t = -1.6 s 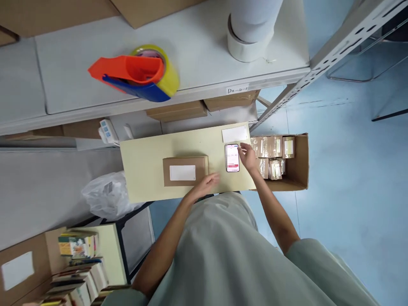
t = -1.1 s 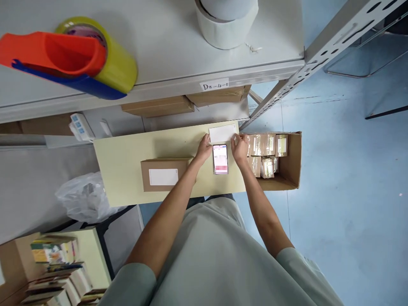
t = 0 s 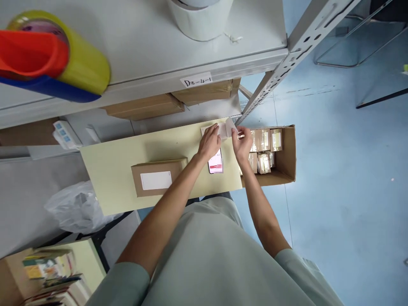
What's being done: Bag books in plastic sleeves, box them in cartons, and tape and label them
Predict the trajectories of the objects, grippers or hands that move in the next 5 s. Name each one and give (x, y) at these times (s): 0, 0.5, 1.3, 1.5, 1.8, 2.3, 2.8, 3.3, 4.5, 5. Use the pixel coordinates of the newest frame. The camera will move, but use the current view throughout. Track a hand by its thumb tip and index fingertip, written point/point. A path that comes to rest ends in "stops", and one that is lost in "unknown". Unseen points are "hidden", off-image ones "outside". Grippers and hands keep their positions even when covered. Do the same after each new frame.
white adhesive label: (228, 128) (237, 129) (215, 166) (193, 181) (183, 204) (176, 214) (177, 217) (165, 230) (30, 262) outside
left hand: (219, 136)/(222, 127) (224, 141)/(228, 127) (219, 181)/(222, 175) (194, 197)/(200, 196) (157, 204)/(181, 190) (165, 236)/(172, 230) (169, 243)/(174, 239) (167, 241)/(174, 235) (74, 214)/(79, 213) unknown
right hand: (234, 128)/(234, 128) (246, 130)/(243, 136) (220, 181)/(218, 181) (202, 197)/(199, 199) (190, 207)/(196, 206) (199, 204)/(208, 197) (202, 202)/(209, 198) (181, 225)/(187, 215) (30, 280)/(68, 265) outside/(12, 295)

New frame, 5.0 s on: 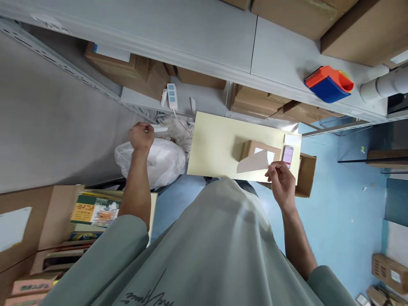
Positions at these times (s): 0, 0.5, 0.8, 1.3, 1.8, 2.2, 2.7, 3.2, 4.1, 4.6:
white adhesive label: (254, 162) (261, 164) (263, 162) (281, 166) (272, 168) (269, 168) (267, 167) (261, 156) (259, 154) (258, 154)
right hand: (270, 166)/(269, 171) (274, 167)/(272, 172) (273, 168)/(271, 171) (275, 179)/(271, 177) (289, 173)/(282, 175) (287, 174)/(281, 177) (281, 171)/(276, 175) (273, 159)/(271, 164) (269, 159)/(269, 163) (267, 151)/(267, 155)

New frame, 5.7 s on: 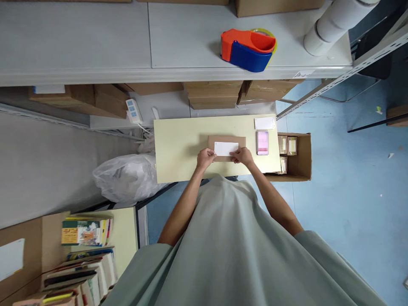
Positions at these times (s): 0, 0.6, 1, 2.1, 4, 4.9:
small brown cardboard carton: (226, 148) (226, 148) (226, 148) (238, 170) (317, 168) (293, 161)
white adhesive label: (226, 149) (226, 149) (223, 148) (237, 172) (317, 170) (293, 161)
left hand: (217, 155)/(215, 153) (217, 155)/(213, 153) (206, 159)/(204, 154) (224, 176)/(219, 171) (310, 165)/(307, 159) (292, 161)/(291, 155)
right hand: (230, 153)/(233, 159) (221, 152)/(224, 158) (247, 157)/(246, 158) (257, 171)/(255, 170) (316, 178)/(315, 179) (291, 169)/(291, 170)

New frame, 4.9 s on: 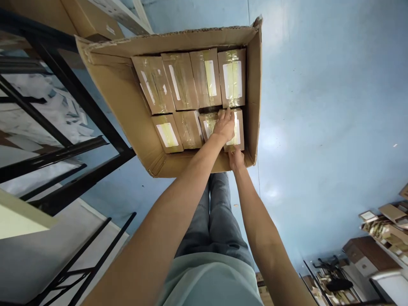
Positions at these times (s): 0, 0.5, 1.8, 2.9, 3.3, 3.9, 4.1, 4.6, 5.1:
left hand: (234, 129)/(235, 112) (219, 161)/(222, 149) outside outside outside outside outside unknown
right hand: (233, 143)/(233, 145) (231, 158)/(231, 157) outside outside outside outside outside unknown

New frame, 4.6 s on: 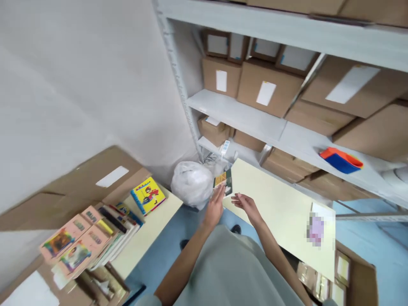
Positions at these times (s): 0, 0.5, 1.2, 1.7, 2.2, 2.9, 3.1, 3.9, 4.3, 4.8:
green and orange illustrated book: (223, 183) (283, 193) (280, 192) (286, 195) (288, 193) (286, 192) (285, 195) (290, 191) (291, 198) (281, 196)
left hand: (218, 201)/(226, 186) (274, 196)/(269, 190) (278, 206)/(277, 199) (276, 191)/(272, 192) (284, 192)/(277, 191) (279, 193)/(272, 187) (279, 187)/(270, 185) (279, 189)/(272, 186) (277, 190)/(275, 193) (269, 189)/(266, 185)
right hand: (238, 194)/(233, 197) (298, 202)/(290, 202) (281, 198)/(278, 197) (302, 200)/(291, 196) (303, 195)/(291, 191) (301, 194)/(290, 192) (302, 196)/(291, 193) (308, 199)/(301, 199) (309, 201)/(301, 197) (302, 200)/(293, 195)

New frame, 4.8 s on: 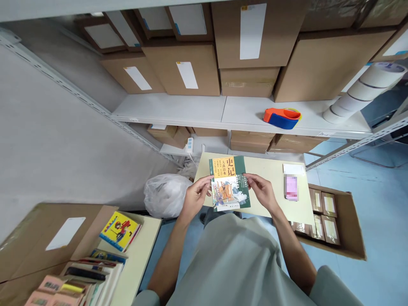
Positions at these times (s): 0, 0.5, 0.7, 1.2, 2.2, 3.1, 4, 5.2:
green and orange illustrated book: (229, 183) (228, 179) (228, 178) (238, 174) (205, 173) (210, 169) (206, 169) (206, 169)
left hand: (212, 183)/(214, 178) (218, 180)/(213, 187) (215, 178)/(213, 184) (235, 186)/(242, 183) (211, 169)/(215, 168) (199, 176)/(201, 169) (175, 202)/(175, 199) (140, 192)/(143, 192)
right hand: (247, 179)/(242, 176) (241, 179)/(244, 190) (244, 178)/(243, 191) (235, 180)/(237, 178) (207, 185)/(207, 187) (214, 174)/(218, 174) (183, 199)/(188, 201) (161, 191)/(161, 182)

